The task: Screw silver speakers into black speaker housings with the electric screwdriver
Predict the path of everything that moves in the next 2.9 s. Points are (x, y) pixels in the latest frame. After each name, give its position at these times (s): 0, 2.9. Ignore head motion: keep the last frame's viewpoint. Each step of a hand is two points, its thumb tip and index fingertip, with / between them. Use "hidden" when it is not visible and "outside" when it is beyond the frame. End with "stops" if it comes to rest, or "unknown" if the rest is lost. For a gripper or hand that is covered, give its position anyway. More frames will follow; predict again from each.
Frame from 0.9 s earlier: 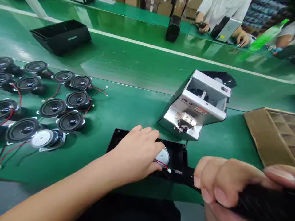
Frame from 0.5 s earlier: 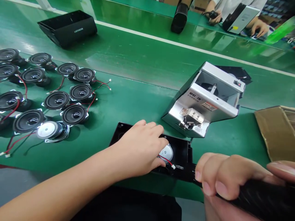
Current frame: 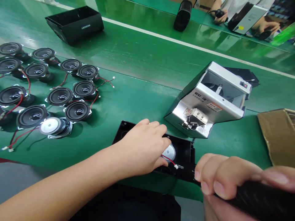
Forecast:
black electric screwdriver: (244, 194) (220, 119)
black housing with two silver speakers: (156, 150) (147, 151)
left hand: (166, 163)/(163, 147) (124, 174)/(129, 122)

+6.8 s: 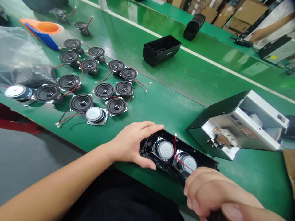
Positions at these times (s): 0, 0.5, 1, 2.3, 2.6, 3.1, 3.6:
black electric screwdriver: hidden hidden outside outside (290, 131) outside outside
left hand: (158, 172)/(165, 128) (153, 174)/(163, 127) (153, 148)/(166, 139) (158, 154)/(168, 146) stops

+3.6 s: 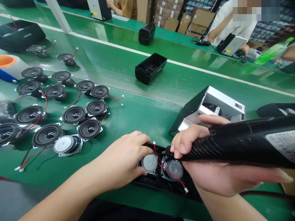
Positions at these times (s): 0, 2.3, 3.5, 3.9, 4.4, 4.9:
black electric screwdriver: (237, 145) (253, 162) (217, 160) (200, 192) (238, 179) (252, 167)
left hand: (144, 171)/(153, 158) (151, 170)/(157, 155) (146, 173)/(153, 157) (146, 174)/(152, 161) (144, 171)/(152, 158) (144, 172)/(153, 163)

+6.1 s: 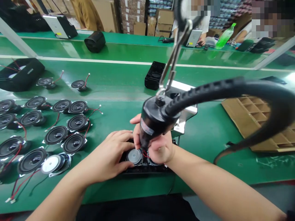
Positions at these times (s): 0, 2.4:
black housing with two silver speakers: (144, 160) (117, 150)
empty black speaker housing: (155, 75) (146, 73)
left hand: (130, 160)/(142, 149) (143, 80)/(135, 74)

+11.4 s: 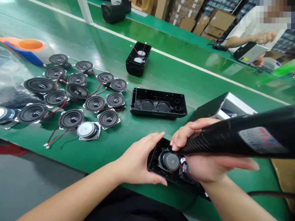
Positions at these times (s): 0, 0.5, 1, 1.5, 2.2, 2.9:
black electric screwdriver: (237, 136) (230, 129) outside outside outside outside
black housing with two silver speakers: (180, 168) (180, 166) (184, 167) stops
left hand: (168, 189)/(167, 133) (166, 187)/(165, 134) (163, 181)/(162, 133) (165, 182)/(163, 132) stops
right hand: (277, 170)/(195, 127) (246, 170)/(197, 123) unknown

